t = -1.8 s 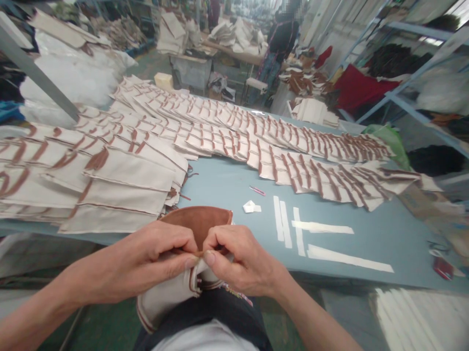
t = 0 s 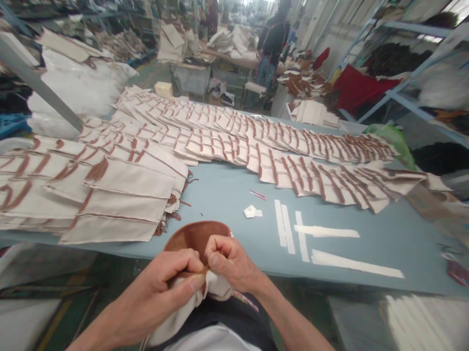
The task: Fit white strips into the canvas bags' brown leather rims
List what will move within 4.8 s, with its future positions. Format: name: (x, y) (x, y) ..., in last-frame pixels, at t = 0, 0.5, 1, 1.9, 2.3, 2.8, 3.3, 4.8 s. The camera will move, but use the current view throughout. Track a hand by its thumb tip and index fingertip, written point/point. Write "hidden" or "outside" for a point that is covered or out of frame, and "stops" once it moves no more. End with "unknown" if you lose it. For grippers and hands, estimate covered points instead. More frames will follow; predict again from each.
canvas bag with brown leather rim: (198, 275) (186, 270) (189, 259) (181, 249) (190, 244) (198, 243) (204, 239) (176, 290)
left hand: (200, 272)/(194, 295) (194, 272)/(188, 298) (196, 257)/(187, 282) (170, 199)/(164, 227) (187, 222)/(189, 225) (197, 214)/(194, 223) (195, 216)/(184, 234) (159, 253)/(166, 267)
right hand: (204, 259)/(213, 263) (180, 265)/(206, 278) (194, 258)/(208, 273) (215, 214)/(226, 234) (211, 196)/(214, 210) (211, 193)/(214, 209) (220, 197)/(222, 210) (184, 254)/(183, 261)

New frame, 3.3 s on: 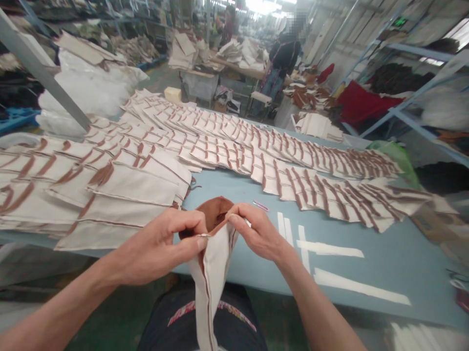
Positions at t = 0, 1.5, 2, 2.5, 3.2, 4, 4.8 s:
canvas bag with brown leather rim: (213, 261) (182, 324) (197, 333) (196, 325) (195, 307) (214, 301) (225, 265)
left hand: (205, 237)/(192, 256) (165, 279)/(171, 293) (179, 293)/(213, 289) unknown
right hand: (229, 214)/(230, 227) (192, 280)/(190, 289) (202, 294)/(208, 295) (216, 299)/(207, 309) (211, 287)/(207, 298) (213, 257)/(227, 274) (240, 307)/(232, 289)

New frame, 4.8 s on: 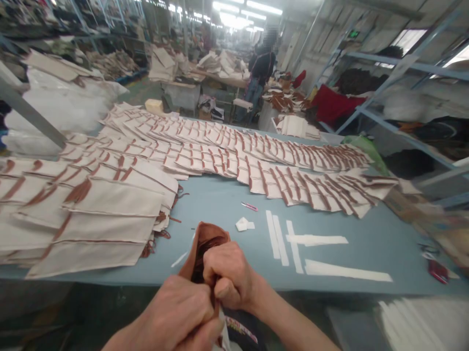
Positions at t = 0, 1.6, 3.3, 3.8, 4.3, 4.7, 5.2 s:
canvas bag with brown leather rim: (204, 263) (191, 275) hidden hidden (190, 261) (202, 242) (189, 251)
white strip: (244, 224) (244, 224) (244, 224) (242, 223) (235, 219) (213, 236) (221, 223)
left hand: (210, 306)/(202, 345) (187, 292)/(169, 314) unknown
right hand: (214, 297)/(214, 287) (211, 258)/(192, 278) (217, 262)/(219, 261) (239, 228)/(242, 223) (234, 228)/(234, 228) (219, 241)/(218, 235) (234, 233)/(215, 234)

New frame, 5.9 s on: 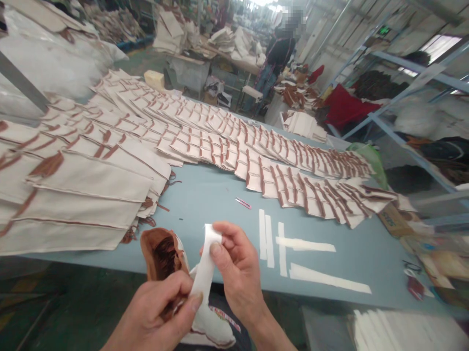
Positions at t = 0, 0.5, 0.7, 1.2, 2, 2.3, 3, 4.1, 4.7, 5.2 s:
canvas bag with brown leather rim: (180, 278) (188, 290) (188, 294) (190, 294) (182, 277) (181, 280) (179, 288) (176, 302) (160, 271) (173, 279)
white strip: (206, 265) (221, 270) (221, 269) (225, 266) (198, 267) (183, 278) (192, 277) (177, 268) (180, 268) (195, 252)
left hand: (199, 290)/(187, 318) (202, 294)/(199, 291) (206, 283)/(198, 300) (196, 272)/(194, 255) (196, 248)/(186, 268) unknown
right hand: (213, 243)/(209, 231) (243, 237)/(234, 234) (239, 239)/(230, 241) (242, 252)/(234, 256) unknown

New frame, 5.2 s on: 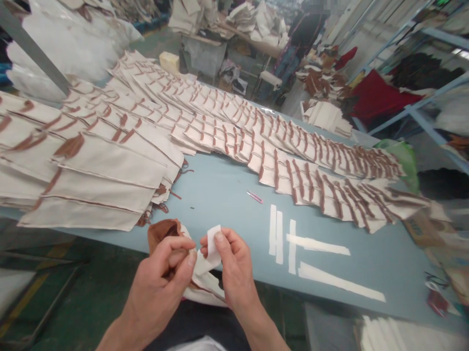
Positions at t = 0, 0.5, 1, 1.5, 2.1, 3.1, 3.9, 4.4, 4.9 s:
canvas bag with brown leather rim: (187, 268) (174, 268) (170, 269) (184, 252) (180, 235) (177, 246) (175, 251) (182, 253) (197, 252)
white strip: (213, 246) (210, 270) (189, 273) (214, 250) (211, 257) (209, 268) (214, 267) (209, 282) (218, 312)
left hand: (197, 254)/(196, 252) (142, 238)/(149, 276) (168, 272)/(165, 290) (187, 240)/(172, 269) (198, 235)/(184, 264) (198, 252)/(192, 277) (196, 256)/(193, 279) (195, 252)/(195, 277) (200, 259)/(204, 281)
right hand: (216, 230)/(204, 245) (204, 248)/(205, 266) (185, 260)/(185, 278) (204, 243)/(206, 254) (206, 243)/(205, 255) (197, 259)/(200, 266) (198, 260)/(203, 259) (195, 263)/(192, 239) (204, 262)/(218, 269)

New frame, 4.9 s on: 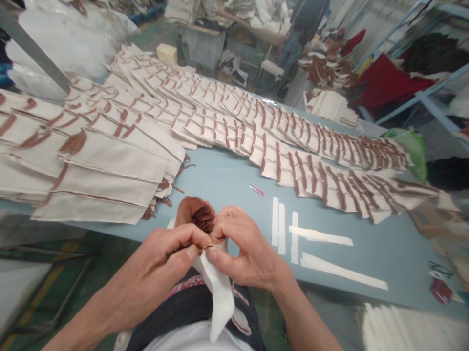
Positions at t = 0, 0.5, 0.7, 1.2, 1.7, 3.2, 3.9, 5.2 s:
canvas bag with brown leather rim: (199, 239) (207, 249) (205, 250) (208, 252) (208, 253) (222, 266) (224, 273) (220, 278)
white strip: (221, 292) (228, 304) (231, 305) (223, 306) (224, 305) (224, 304) (214, 297) (215, 299)
left hand: (202, 245)/(207, 266) (202, 261)/(205, 272) (202, 264)/(216, 273) (199, 256)/(204, 272) (201, 256)/(194, 275) (220, 258)/(210, 277) (212, 252)/(205, 272) (215, 257)/(209, 269)
right hand: (206, 248)/(220, 255) (216, 271)/(220, 276) (219, 271)/(222, 276) (210, 264)/(220, 270) (208, 262)/(217, 268) (214, 259)/(221, 257) (222, 253)/(220, 261) (228, 250)/(225, 259)

